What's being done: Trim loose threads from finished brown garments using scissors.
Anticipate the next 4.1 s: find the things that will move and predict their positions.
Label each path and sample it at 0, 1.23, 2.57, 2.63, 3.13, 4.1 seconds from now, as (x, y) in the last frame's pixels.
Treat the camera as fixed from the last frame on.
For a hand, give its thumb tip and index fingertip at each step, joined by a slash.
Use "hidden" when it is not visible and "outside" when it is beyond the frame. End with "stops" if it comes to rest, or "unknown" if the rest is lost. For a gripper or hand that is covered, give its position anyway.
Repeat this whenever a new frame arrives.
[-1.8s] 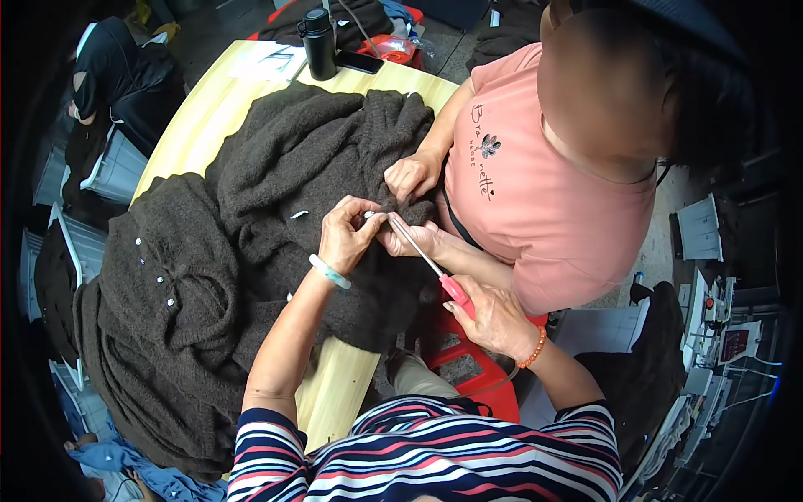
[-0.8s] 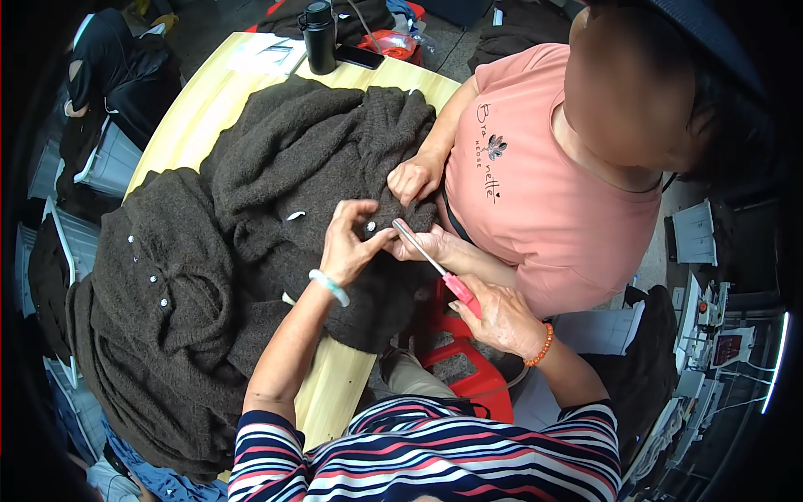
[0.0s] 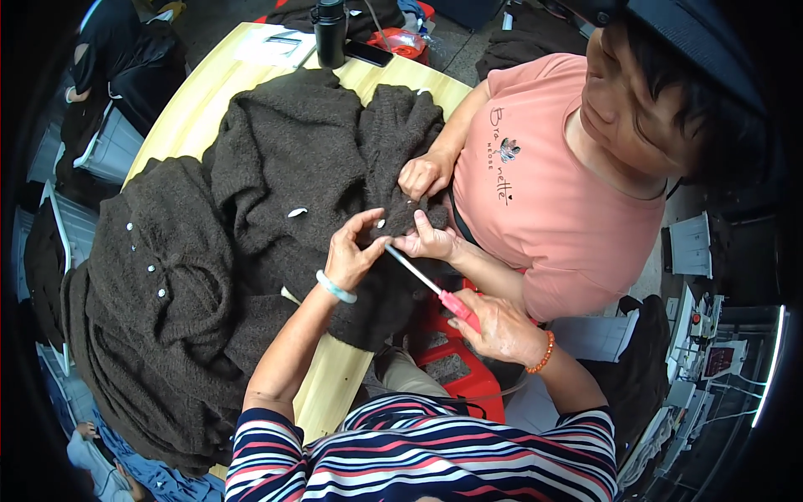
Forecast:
red-handled tool with metal nozzle and hose: (454, 305) (241, 344) (242, 246) (224, 256) (184, 247) (430, 211)
brown knit cardigan: (163, 257) (172, 261) (189, 271) (182, 276) (178, 263) (339, 159)
left hand: (384, 241)/(378, 218) (170, 265)/(166, 262) (190, 323)/(158, 288) (176, 319)/(159, 291) (195, 285)/(171, 242) (449, 252)/(449, 240)
right hand: (454, 324)/(456, 302) (250, 360)/(247, 337) (230, 277)/(232, 249) (230, 279)/(231, 254) (182, 275)/(176, 261) (402, 232)/(398, 197)

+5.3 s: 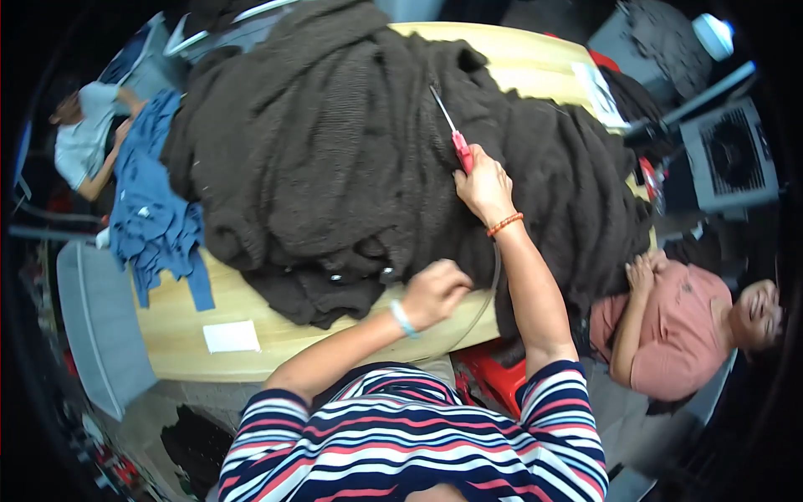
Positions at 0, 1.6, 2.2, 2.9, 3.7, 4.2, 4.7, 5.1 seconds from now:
red-handled tool with metal nozzle and hose: (462, 149) (519, 180) (547, 174) (559, 212) (474, 128) (579, 175) (574, 233) (556, 254)
brown knit cardigan: (345, 176) (424, 177) (446, 152) (440, 137) (480, 184) (489, 183) (505, 174) (501, 180)
left hand: (462, 287)/(465, 283) (334, 215)/(347, 211) (372, 94)/(397, 79) (454, 118)/(445, 116) (486, 282)/(496, 268) (459, 263)/(449, 225) (510, 170)/(478, 162) (478, 289)/(477, 268)
right hand: (459, 174)/(476, 158) (502, 191)/(502, 180) (526, 177)/(522, 163) (544, 214)/(541, 201) (472, 150)/(486, 127) (558, 183)/(565, 180) (559, 238)/(567, 218) (545, 261)/(554, 246)

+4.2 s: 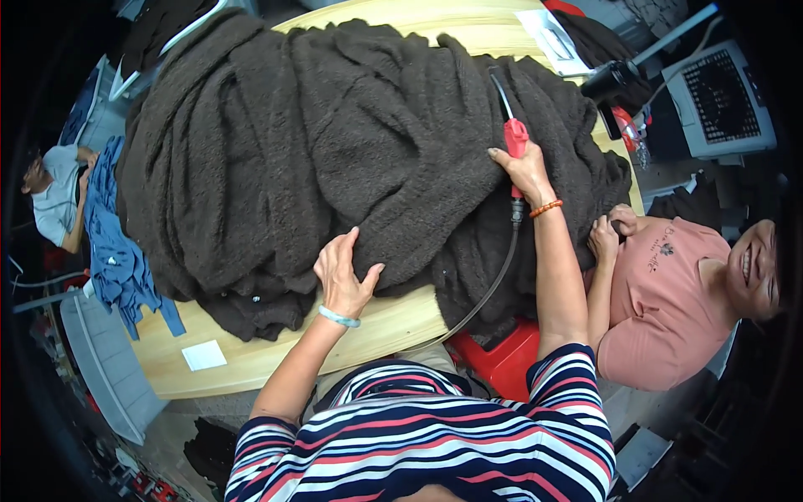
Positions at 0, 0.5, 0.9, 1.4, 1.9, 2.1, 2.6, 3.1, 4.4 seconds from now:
red-handled tool with metal nozzle and hose: (516, 138) (512, 212) (496, 237) (438, 331) (424, 329) (433, 304) (430, 280) (426, 245) (414, 280)
brown knit cardigan: (401, 169) (419, 155) (402, 169) (409, 181) (407, 179) (405, 177) (402, 173) (404, 161) (399, 174)
left hand: (378, 266)/(355, 229) (418, 152)/(390, 147) (399, 293)/(396, 269) (381, 238)/(373, 238) (374, 218)/(374, 207) (382, 193)/(382, 186) (373, 203)/(375, 191) (374, 163)/(374, 155) (364, 199)/(351, 209)
right hand: (490, 152)/(501, 147) (490, 221)/(501, 194) (482, 248)/(494, 228) (432, 336)/(440, 317) (414, 335)/(422, 314) (420, 313)/(431, 293) (423, 295)/(432, 279) (426, 254)/(437, 239) (414, 289)/(423, 274)

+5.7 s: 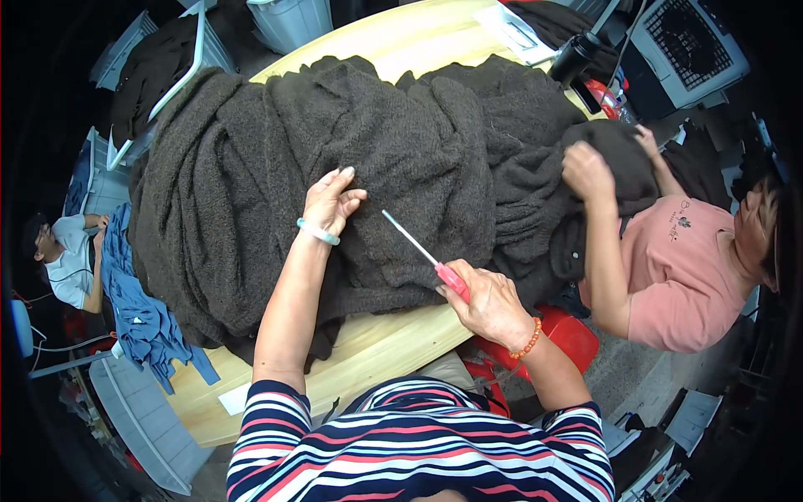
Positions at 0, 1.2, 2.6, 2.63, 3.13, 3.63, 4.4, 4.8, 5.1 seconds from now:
red-handled tool with metal nozzle and hose: (450, 280) (464, 254) (427, 245) (431, 252) (464, 310) (471, 325) (449, 279) (459, 326) (480, 319)
brown knit cardigan: (395, 182) (380, 190) (396, 181) (394, 182) (400, 191) (401, 188) (402, 189) (400, 195) (391, 191)
left hand: (346, 171)/(350, 171) (350, 237)/(338, 220) (408, 239)/(398, 202) (407, 238)/(399, 202) (431, 293)/(425, 250) (426, 304)/(430, 270) (400, 241)/(400, 225) (404, 265)/(404, 237) (406, 322)/(381, 280)
right hand: (446, 288)/(452, 274) (453, 267)/(459, 254) (432, 260)/(443, 253) (434, 264)/(445, 257) (464, 321)/(476, 312) (473, 335)/(482, 327) (446, 292)/(458, 284) (460, 335)/(470, 326) (479, 331)/(487, 321)

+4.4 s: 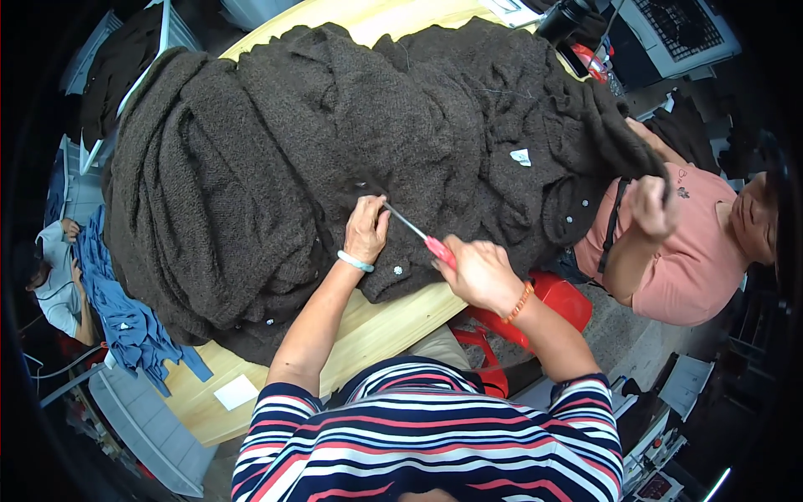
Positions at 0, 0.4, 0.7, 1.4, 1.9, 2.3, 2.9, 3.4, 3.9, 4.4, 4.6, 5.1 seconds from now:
red-handled tool with metal nozzle and hose: (439, 250) (453, 299) (475, 290) (416, 297) (431, 304) (454, 310) (422, 248) (442, 262) (440, 278) (437, 272) (447, 288) (433, 312)
brown knit cardigan: (383, 157) (381, 164) (372, 161) (380, 156) (384, 166) (373, 162) (375, 169) (375, 171) (368, 168) (377, 172) (383, 163) (368, 164)
left hand: (383, 213)/(383, 195) (389, 237)/(388, 208) (396, 297)/(366, 256) (421, 303)/(432, 271) (360, 228)/(314, 206) (350, 196)/(347, 184) (343, 190)/(344, 191) (364, 229)/(349, 200) (378, 247)/(366, 219) (355, 202)/(350, 198) (358, 238)/(336, 219) (449, 259)/(431, 228)
right hand: (438, 264)/(449, 255) (455, 309)/(464, 298) (474, 303)/(482, 292) (419, 293)/(404, 284) (443, 308)/(440, 296) (457, 315)/(452, 300) (428, 259)/(436, 251) (441, 273)/(445, 260) (445, 290)/(451, 277) (443, 284)/(449, 272) (449, 296)/(450, 282) (431, 314)/(426, 299)

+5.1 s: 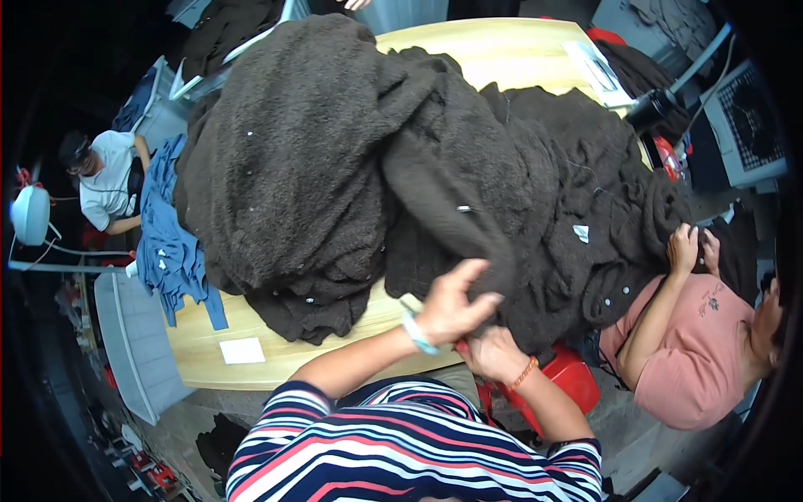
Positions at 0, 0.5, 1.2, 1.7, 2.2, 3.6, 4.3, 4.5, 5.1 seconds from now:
red-handled tool with metal nozzle and hose: (462, 345) (645, 229) (435, 244) (350, 190) (334, 211) (340, 265) (365, 272) (364, 267) (377, 265)
brown knit cardigan: (458, 195) (560, 177) (536, 195) stops
brown knit cardigan: (295, 157) (295, 157) (300, 131) (290, 147) (293, 142) (291, 162) (284, 167) (297, 161) (271, 173)
left hand: (497, 300)/(491, 268) (586, 343)/(610, 307) (281, 133)/(273, 127) (292, 142)/(292, 143) (290, 147)/(291, 145) (275, 217)/(277, 208) (238, 240)/(237, 234) (229, 238)/(226, 238) (268, 237)/(249, 224)
right hand: (460, 347)/(460, 332) (632, 221)/(647, 213) (427, 261)/(426, 218) (338, 214)/(352, 192) (330, 234)/(344, 213) (337, 286)/(350, 268) (356, 288)/(356, 265) (354, 283)/(354, 260) (367, 282)/(371, 260)

